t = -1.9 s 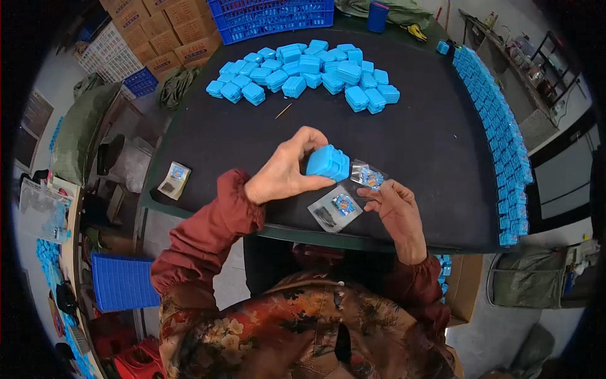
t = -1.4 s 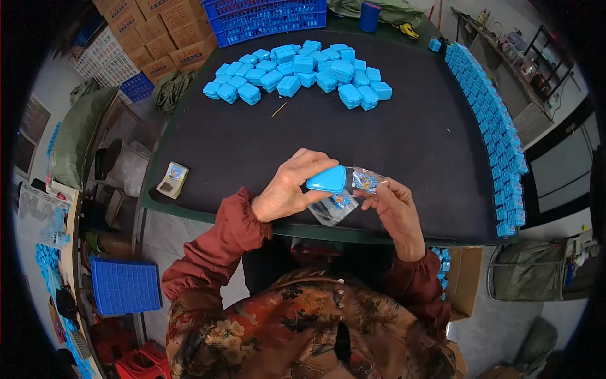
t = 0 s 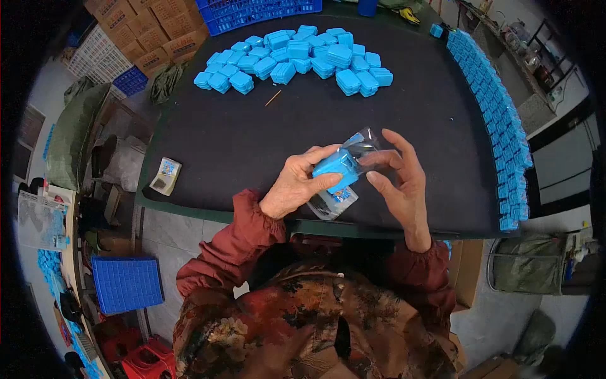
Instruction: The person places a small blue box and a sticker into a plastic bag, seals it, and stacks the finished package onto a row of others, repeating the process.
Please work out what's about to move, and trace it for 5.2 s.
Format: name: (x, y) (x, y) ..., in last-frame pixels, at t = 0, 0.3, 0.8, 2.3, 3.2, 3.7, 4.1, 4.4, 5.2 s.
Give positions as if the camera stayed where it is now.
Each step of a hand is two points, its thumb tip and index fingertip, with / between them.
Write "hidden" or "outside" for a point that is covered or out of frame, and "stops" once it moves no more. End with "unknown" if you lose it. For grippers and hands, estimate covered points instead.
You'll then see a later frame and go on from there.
small blue plastic box: (336, 171) (334, 171) (336, 158) (352, 170) (323, 143) (325, 144) (323, 144) (328, 146) (339, 146)
clear plastic bag with colorful label: (361, 152) (360, 154) (362, 144) (407, 145) (379, 152) hidden hidden hidden (352, 150)
left hand: (340, 177)/(343, 147) (327, 157)/(343, 158) (337, 163)/(338, 136) (327, 170)/(353, 171) (318, 141)/(313, 130) (324, 144)/(324, 137) (322, 145)/(321, 139) (328, 155)/(326, 137) (327, 162)/(328, 142)
right hand: (371, 173)/(382, 136) (368, 167)/(369, 133) (378, 159)/(419, 124) (426, 151)/(421, 145) (380, 138)/(371, 139) (328, 135)/(340, 144) (325, 136)/(348, 141) (328, 139)/(349, 153) (334, 154)/(338, 140)

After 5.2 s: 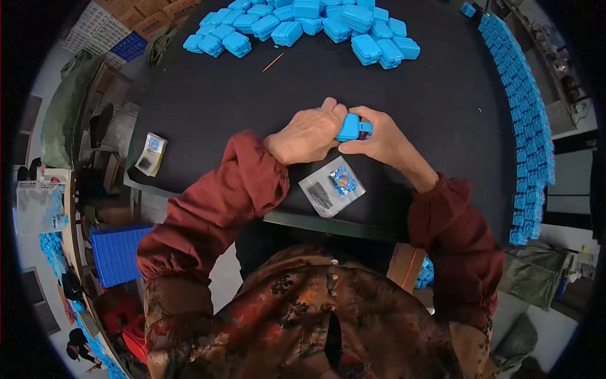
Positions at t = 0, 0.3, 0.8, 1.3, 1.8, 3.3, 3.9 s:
small blue plastic box: (349, 127) (344, 125) (345, 128) (346, 128) (356, 128) (328, 167) (340, 223)
clear plastic bag with colorful label: (365, 134) hidden hidden hidden hidden (372, 210) (375, 242)
left hand: (333, 144)/(336, 121) (313, 117)/(317, 104) (337, 129)/(331, 122) (336, 132)/(328, 129) (350, 147)/(354, 123) (320, 197)/(334, 145) (339, 238)/(363, 203)
right hand: (342, 138)/(348, 119) (347, 145)/(348, 121) (348, 147)/(345, 119) (349, 134)/(355, 119) (362, 138)/(366, 113) (333, 203)/(363, 165) (343, 238)/(362, 224)

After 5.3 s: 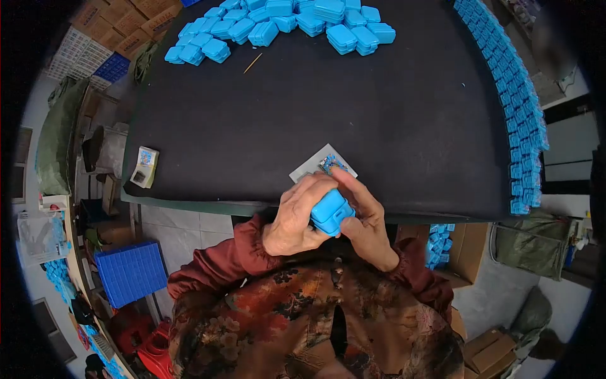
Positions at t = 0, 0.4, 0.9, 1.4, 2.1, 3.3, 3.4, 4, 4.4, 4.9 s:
small blue plastic box: (331, 212) (334, 212) (297, 119) (290, 116) (290, 116) (290, 116) (290, 116) (298, 118) (303, 151) (313, 168)
clear plastic bag with colorful label: hidden hidden (370, 169) (336, 157) (328, 173) (324, 198) (331, 203) (356, 142) (356, 143) (358, 153)
left hand: (339, 218)/(337, 182) (330, 220)/(338, 184) (296, 131)/(288, 111) (330, 171)/(330, 169) (317, 188)/(306, 188) (329, 189)/(334, 169) (331, 207)/(340, 176) (298, 136)/(285, 106) (299, 171)/(293, 133) (309, 189)/(307, 152)
right hand: (340, 223)/(331, 178) (347, 205)/(330, 180) (397, 141)/(368, 136) (337, 162)/(347, 124) (351, 166)/(351, 160) (347, 222)/(347, 214) (354, 217)/(355, 214) (390, 147)/(379, 155) (390, 151)/(382, 156) (391, 163)/(379, 169)

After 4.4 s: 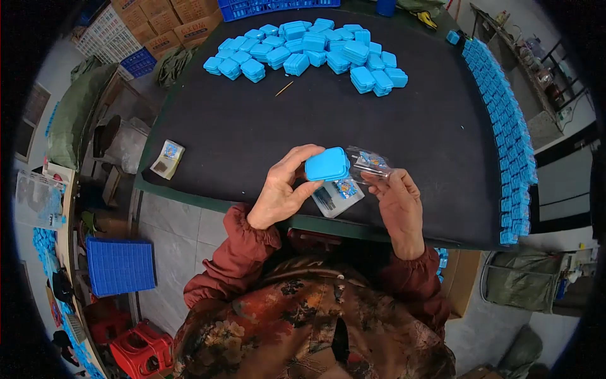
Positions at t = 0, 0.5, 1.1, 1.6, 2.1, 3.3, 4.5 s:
small blue plastic box: (328, 165) (335, 179) (354, 156) (366, 150) (371, 157) (536, 196) hidden
clear plastic bag with colorful label: (368, 166) (370, 173) (370, 148) (368, 146) (371, 154) (536, 195) hidden
left hand: (321, 183)/(320, 150) (327, 198)/(331, 166) (349, 177)/(353, 141) (359, 163)/(368, 127) (378, 161)/(377, 149) (387, 187)/(389, 168) (327, 193)/(327, 184)
right hand: (395, 174)/(389, 178) (395, 183)/(385, 188) (351, 163)/(388, 134) (357, 167)/(373, 144) (364, 181)/(406, 130) (530, 190)/(549, 200) (347, 186)/(357, 183)

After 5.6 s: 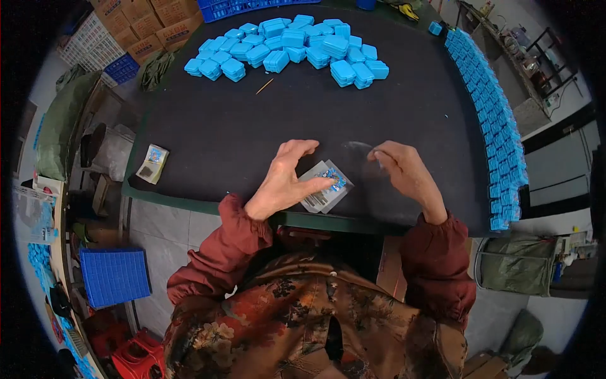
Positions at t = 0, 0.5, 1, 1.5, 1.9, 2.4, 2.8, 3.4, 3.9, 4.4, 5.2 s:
small blue plastic box: (234, 70) (234, 70) (234, 70) (234, 70) (234, 70) (234, 70) (233, 64) (290, 134) (301, 162) (312, 161) (314, 140)
clear plastic bag with colorful label: (364, 154) (318, 141) (320, 159) (323, 160) (313, 171) (327, 156) (357, 140) (340, 139) (336, 162) (342, 152) (336, 125)
left hand: (331, 182)/(320, 148) (309, 154)/(308, 164) (301, 160)/(308, 178) (287, 157)/(306, 157) (303, 176)/(311, 170) (258, 98)/(261, 95) (246, 66)/(225, 63) (290, 158)/(292, 114) (300, 179)/(304, 136) (315, 182)/(325, 146) (316, 159)/(314, 120)
right hand: (384, 147)/(378, 148) (334, 169)/(334, 158) (345, 157)/(343, 163) (341, 166)/(338, 173) (331, 177)/(331, 182) (355, 163)/(341, 166) (387, 148)/(371, 150) (373, 147)/(357, 152) (366, 168)/(349, 176) (362, 173)/(355, 167) (319, 142)/(357, 111)

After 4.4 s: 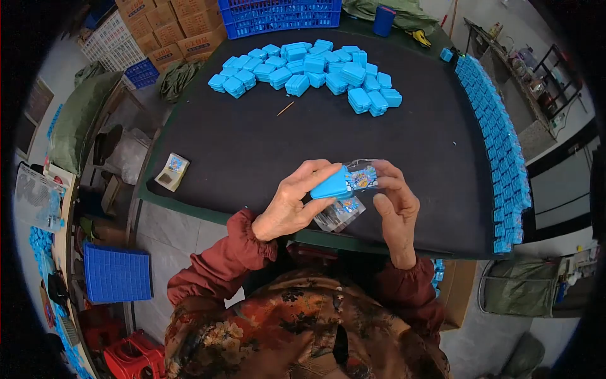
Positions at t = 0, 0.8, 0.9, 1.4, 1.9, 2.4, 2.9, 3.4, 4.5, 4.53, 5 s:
small blue plastic box: (330, 184) (329, 166) (326, 156) (344, 152) (337, 158) (344, 155) (325, 155) (325, 157) (313, 162) stops
clear plastic bag with colorful label: (360, 177) (361, 151) (352, 140) (353, 150) (346, 160) (350, 156) (319, 148) (326, 149) (356, 146) (355, 146) (343, 163)
left hand: (332, 203)/(343, 170) (334, 182)/(335, 147) (333, 178)/(333, 136) (325, 168)/(328, 135) (332, 169)/(339, 149) (333, 173)/(337, 137) (325, 169)/(327, 147) (328, 177)/(328, 153) (319, 159)/(312, 137) (324, 161)/(317, 140) (336, 161)/(336, 170)
right hand: (376, 196)/(369, 191) (338, 166)/(373, 140) (335, 150)/(370, 122) (337, 166)/(352, 144) (341, 174)/(348, 149) (337, 168)/(357, 159) (334, 178)/(340, 145) (345, 173)/(344, 150) (365, 153)/(363, 152) (365, 153)/(363, 152) (356, 162)/(353, 160)

